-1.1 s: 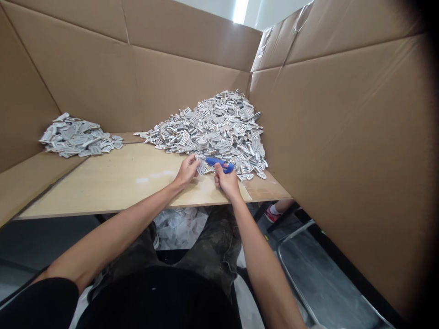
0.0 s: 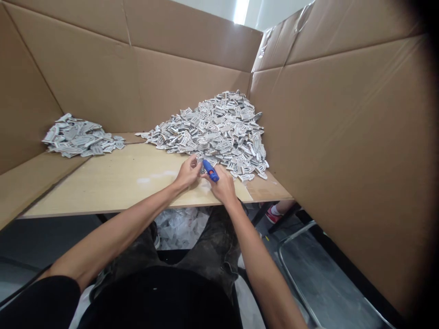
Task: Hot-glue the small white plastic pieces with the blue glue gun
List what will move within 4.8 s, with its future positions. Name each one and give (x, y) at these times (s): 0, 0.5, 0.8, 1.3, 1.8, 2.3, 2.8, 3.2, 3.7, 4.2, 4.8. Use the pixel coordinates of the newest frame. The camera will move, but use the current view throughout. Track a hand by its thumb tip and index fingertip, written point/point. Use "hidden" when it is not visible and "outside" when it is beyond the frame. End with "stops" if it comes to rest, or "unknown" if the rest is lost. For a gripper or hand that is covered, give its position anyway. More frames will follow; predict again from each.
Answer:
blue glue gun: (211, 171) (229, 164) (226, 163) (224, 165) (222, 165) (227, 164) (228, 164) (228, 163) (230, 163) (228, 164) (225, 165)
small white plastic piece: (199, 163) (159, 151) hidden hidden hidden hidden hidden hidden hidden hidden hidden
left hand: (208, 164)/(203, 166) (159, 149)/(157, 152) unknown
right hand: (205, 170)/(212, 175) (221, 161)/(223, 171) (218, 161)/(221, 173) (215, 163)/(218, 174) (215, 162)/(217, 172) (215, 167)/(218, 167) (221, 169)/(222, 168) (221, 167)/(223, 168) (223, 166)/(225, 167) (219, 167)/(222, 168) (218, 168)/(223, 171)

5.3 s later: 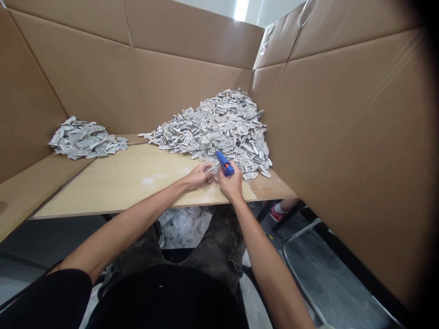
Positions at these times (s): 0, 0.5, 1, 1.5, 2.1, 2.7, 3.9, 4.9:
blue glue gun: (225, 164) (224, 166) (221, 166) (228, 164) (226, 165) (219, 167) (221, 165) (212, 169)
small white plastic piece: (213, 169) (213, 170) (210, 170) (208, 168) (205, 166) (204, 164) (206, 164) (204, 161)
left hand: (218, 175)/(218, 170) (220, 175)/(219, 170) (220, 176)/(219, 169) (213, 166)/(209, 163) (210, 165)/(204, 160) (206, 172)/(207, 163) (209, 170)/(208, 160) (216, 163)/(207, 159)
right hand: (220, 167)/(224, 171) (217, 168)/(221, 170) (215, 170)/(219, 171) (221, 166)/(226, 169) (218, 165)/(223, 171) (212, 169)/(215, 170) (217, 171)/(217, 173) (218, 176)/(213, 170)

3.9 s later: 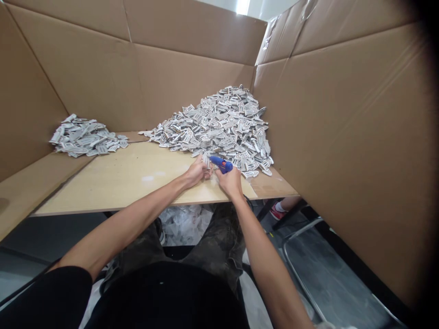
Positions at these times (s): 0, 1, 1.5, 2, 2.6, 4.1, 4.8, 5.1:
blue glue gun: (222, 164) (213, 167) (214, 168) (218, 165) (235, 164) (223, 163) stops
left hand: (210, 168)/(208, 158) (216, 161)/(207, 157) (213, 159)/(207, 156) (212, 159)/(205, 155) (205, 160)/(200, 159) (206, 155)/(202, 160) stops
right hand: (217, 169)/(218, 172) (218, 174)/(213, 168) (219, 175)/(213, 169) (222, 174)/(216, 169) (225, 172)/(229, 166) (220, 172)/(217, 171) (220, 173)/(220, 174) (220, 173)/(220, 174)

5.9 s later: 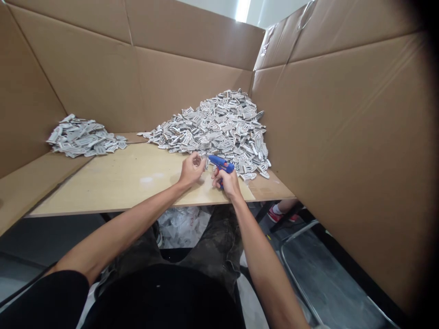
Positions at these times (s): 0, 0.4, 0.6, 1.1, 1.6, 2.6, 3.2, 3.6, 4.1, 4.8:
blue glue gun: (222, 164) (220, 164) (222, 164) (224, 164) (221, 164) hidden (240, 163) (241, 165) (239, 164) (234, 162)
small white plastic piece: (204, 162) (204, 162) (205, 161) (130, 150) (91, 131) hidden hidden hidden hidden hidden
left hand: (207, 159)/(201, 163) (207, 160)/(200, 163) (208, 159)/(201, 163) (136, 143)/(132, 148) (105, 127)/(94, 128) (186, 161)/(179, 162) (204, 165)/(204, 164) (212, 167)/(215, 164) (214, 162)/(212, 162) (224, 167)/(220, 165)

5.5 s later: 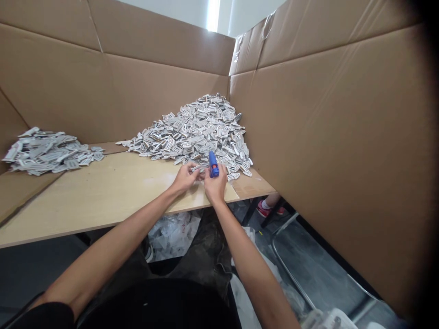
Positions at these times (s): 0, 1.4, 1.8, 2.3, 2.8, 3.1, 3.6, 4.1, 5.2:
blue glue gun: (213, 164) (203, 166) (203, 167) (200, 168) (204, 166) (208, 165) (205, 166) (204, 165) (201, 169)
small white plastic piece: (199, 170) (187, 162) (186, 161) (187, 161) (188, 160) (188, 164) stops
left hand: (205, 169)/(199, 169) (194, 167)/(190, 158) (195, 167)/(189, 159) unknown
right hand: (207, 168)/(209, 170) (196, 164)/(196, 174) (196, 164)/(195, 173) (190, 169)/(194, 176) (194, 169)/(197, 172) (199, 164)/(201, 173) (198, 164)/(200, 174) (197, 164)/(200, 173) (193, 168)/(197, 178)

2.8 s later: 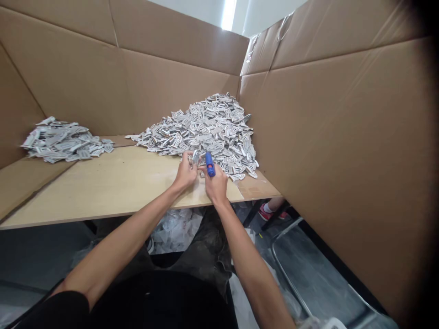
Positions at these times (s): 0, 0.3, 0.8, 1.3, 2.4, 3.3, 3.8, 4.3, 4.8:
blue glue gun: (210, 164) (214, 163) (212, 164) (211, 164) (208, 167) (212, 165) (212, 166) (213, 165) (230, 166)
small white plastic piece: (195, 157) (194, 161) (195, 163) (194, 162) (194, 163) (66, 138) hidden hidden hidden
left hand: (199, 165)/(196, 155) (198, 161)/(194, 163) (197, 156)/(192, 162) (198, 155)/(193, 163) (197, 160)/(192, 163) (72, 134)/(71, 138) (163, 177)/(162, 173) (187, 165)/(184, 166) (208, 177)/(207, 174)
right hand: (200, 166)/(203, 170) (206, 162)/(207, 171) (206, 162)/(206, 172) (205, 162)/(206, 171) (200, 166)/(203, 175) (204, 164)/(206, 175) (204, 164)/(206, 175) (203, 165)/(206, 171) (220, 167)/(223, 166)

